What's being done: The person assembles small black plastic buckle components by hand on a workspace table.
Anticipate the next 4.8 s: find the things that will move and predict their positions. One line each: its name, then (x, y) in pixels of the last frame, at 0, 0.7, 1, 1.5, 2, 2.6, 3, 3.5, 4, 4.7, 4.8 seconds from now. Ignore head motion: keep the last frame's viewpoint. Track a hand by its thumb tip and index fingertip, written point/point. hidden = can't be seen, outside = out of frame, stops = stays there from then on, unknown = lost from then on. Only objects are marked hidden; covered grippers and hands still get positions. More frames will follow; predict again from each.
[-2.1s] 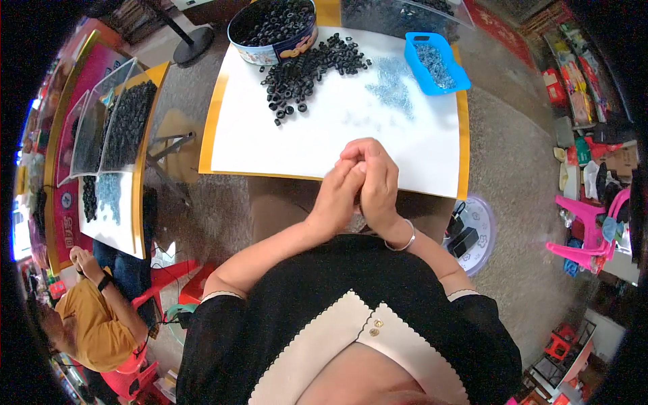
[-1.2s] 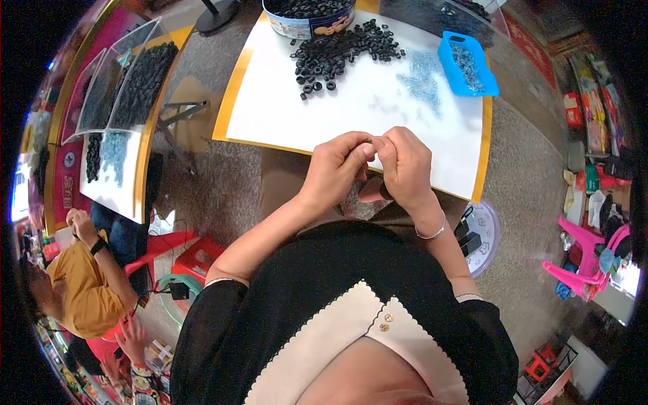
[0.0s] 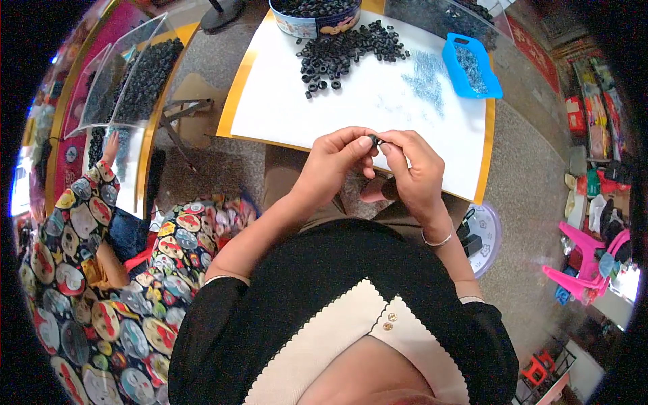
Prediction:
black plastic buckle: (374, 141) hidden hidden hidden hidden hidden hidden (374, 134) (382, 122) hidden hidden
left hand: (367, 140)/(377, 137) (375, 148)/(381, 162) (377, 150)/(384, 166) (377, 149)/(387, 162) (364, 145)/(377, 155) (378, 140)/(388, 154) (386, 157)/(392, 158) (367, 130)/(382, 128) (369, 116)/(384, 126) (332, 116)/(342, 121) (322, 113)/(332, 118)
right hand: (388, 145)/(383, 137) (385, 151)/(380, 146) (382, 159)/(380, 151) (386, 146)/(371, 136) (374, 151)/(362, 142) (403, 135)/(375, 130) (400, 141)/(370, 137) (385, 142)/(385, 119) (387, 127)/(385, 114) outside outside

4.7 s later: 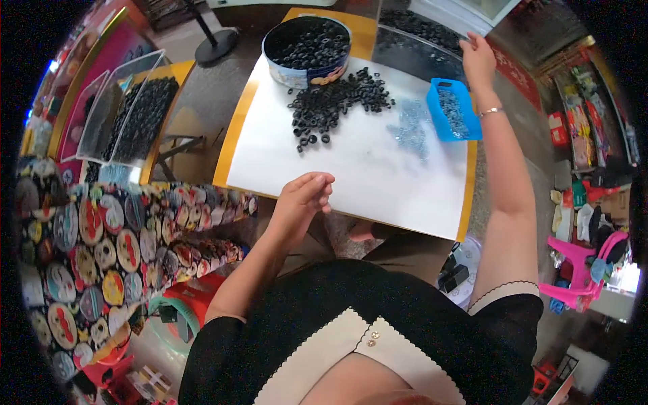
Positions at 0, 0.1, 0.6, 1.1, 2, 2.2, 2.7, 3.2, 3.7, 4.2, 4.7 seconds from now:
black plastic buckle ring: hidden hidden hidden hidden hidden hidden (354, 179) (331, 180) (332, 184) (334, 185) (333, 174)
left hand: (321, 176)/(331, 180) (312, 172)/(321, 176) (299, 147)/(305, 143) (303, 139)/(297, 137) (336, 161)/(341, 157) (338, 161)/(344, 155) (346, 173)/(354, 172) (327, 178)/(329, 175) (328, 184)/(329, 179) (330, 184)/(333, 180) (328, 172)/(331, 169)
right hand: (460, 38)/(466, 32) (433, 39)/(434, 28) outside (300, 288)/(273, 288) (348, 169)/(344, 159) (354, 169)/(348, 159) (364, 182)/(360, 174) (365, 195)/(364, 169) (364, 199)/(371, 197) (361, 203)/(370, 203) (362, 189)/(367, 190)

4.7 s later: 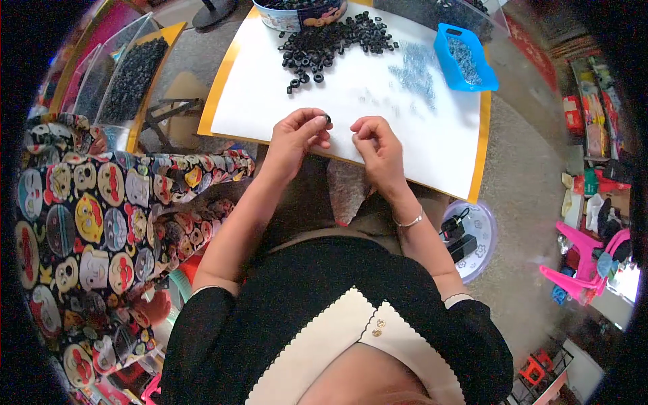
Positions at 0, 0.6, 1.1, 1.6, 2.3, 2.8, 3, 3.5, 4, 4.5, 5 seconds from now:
black plastic buckle ring: (327, 119) (328, 114) (323, 122) (324, 124) (309, 114) (261, 105) (270, 113) (294, 126) (300, 131) (308, 138) (310, 145)
small black buckle insert: (290, 90) (290, 90) (290, 90) (290, 90) (290, 90) (301, 101) (307, 106) (322, 121) (323, 126) (315, 138) (315, 145)
left hand: (321, 118)/(325, 115) (322, 111)/(328, 109) (316, 120)/(322, 118) (316, 123)/(324, 118) (300, 115)/(313, 111) (248, 109)/(263, 104) (257, 115)/(273, 111) (280, 127)/(297, 121) (287, 131)/(303, 124) (299, 136)/(311, 129) (305, 142)/(314, 136)
right hand: (359, 137)/(364, 137) (401, 108)/(402, 105) (412, 113)/(412, 109) (334, 125)/(332, 122) (320, 109)/(320, 109) (285, 95)/(282, 92) (287, 97)/(285, 89) (326, 125)/(319, 112) (324, 132)/(319, 123) (324, 141)/(319, 137) (320, 147)/(319, 143)

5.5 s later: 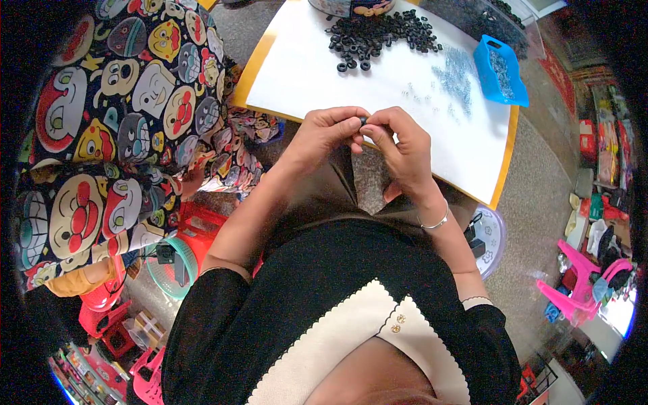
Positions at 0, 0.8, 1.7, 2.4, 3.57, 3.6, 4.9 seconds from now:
black plastic buckle ring: (341, 67) (341, 67) (341, 67) (341, 67) (341, 67) (345, 69) (389, 116)
left hand: (357, 120)/(368, 116) (359, 118)/(364, 111) (354, 108)/(371, 117) (358, 113)/(370, 122) (340, 76)/(345, 80) (337, 73)/(340, 76) (380, 111)/(387, 110)
right hand: (369, 129)/(371, 124) (375, 123)/(376, 124) (369, 124)/(368, 116) (369, 133)/(368, 115) (385, 9)/(385, 9) (386, 17)/(386, 19) (395, 118)/(396, 111)

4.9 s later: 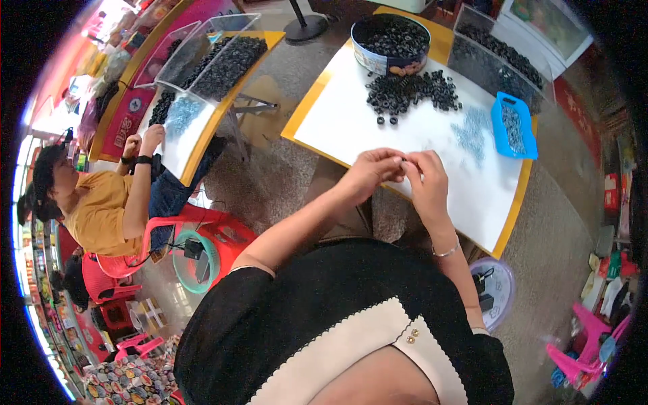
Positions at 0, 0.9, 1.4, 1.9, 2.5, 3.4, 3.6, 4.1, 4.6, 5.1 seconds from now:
black plastic buckle ring: (403, 162) (430, 154) (410, 145) (390, 136) (362, 129) (375, 132) (384, 135) (390, 141) (394, 147) (393, 151)
small black buckle insert: hidden hidden hidden hidden hidden (388, 133) (396, 136) (411, 144) (402, 150) (397, 153)
left hand: (398, 158)/(405, 157) (428, 152)/(433, 149) (429, 164)/(434, 162) (383, 136)/(393, 132) (356, 128)/(363, 122) (368, 130)/(377, 124) (377, 134)/(386, 128) (382, 138)/(392, 132) (387, 146)/(395, 140) (388, 149)/(396, 143)
right hand: (408, 164)/(409, 158) (443, 156)/(442, 155) (428, 162)/(438, 164) (452, 136)/(451, 138) (402, 111)/(401, 110) (392, 137)/(390, 125) (399, 141)/(398, 128) (414, 148)/(409, 139) (407, 155)/(407, 150) (403, 158)/(404, 151)

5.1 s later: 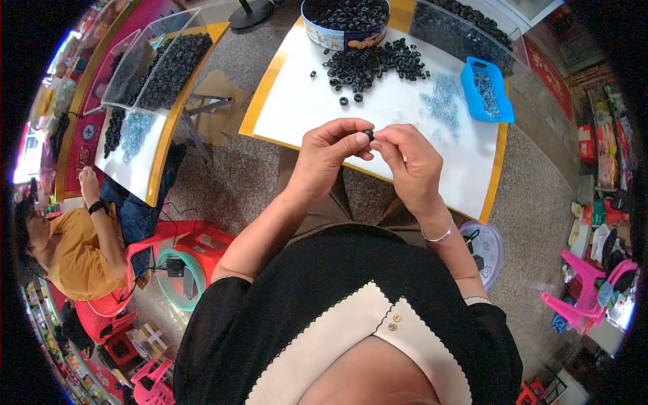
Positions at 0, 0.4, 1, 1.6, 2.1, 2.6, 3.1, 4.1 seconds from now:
black plastic buckle ring: (368, 136) hidden hidden (457, 31) hidden hidden hidden hidden
small black buckle insert: (313, 74) (313, 74) (313, 74) (313, 74) (313, 74) (330, 91) stops
black plastic buckle ring: (358, 97) (358, 97) (358, 97) (358, 97) (358, 97) (358, 97) (368, 108) (373, 142)
left hand: (362, 133)/(369, 125) (367, 148)/(379, 147) (383, 146)/(393, 150) (359, 131)/(376, 131) (310, 81)/(312, 80) (329, 97)/(331, 92) (364, 111)/(366, 103) (370, 142)/(374, 139)
right hand: (379, 141)/(380, 134) (369, 158)/(377, 150) (372, 153)/(371, 137) (458, 37)/(456, 25) (427, 50)/(426, 45) (372, 112)/(372, 106) (374, 110)/(371, 107) (417, 130)/(418, 127)

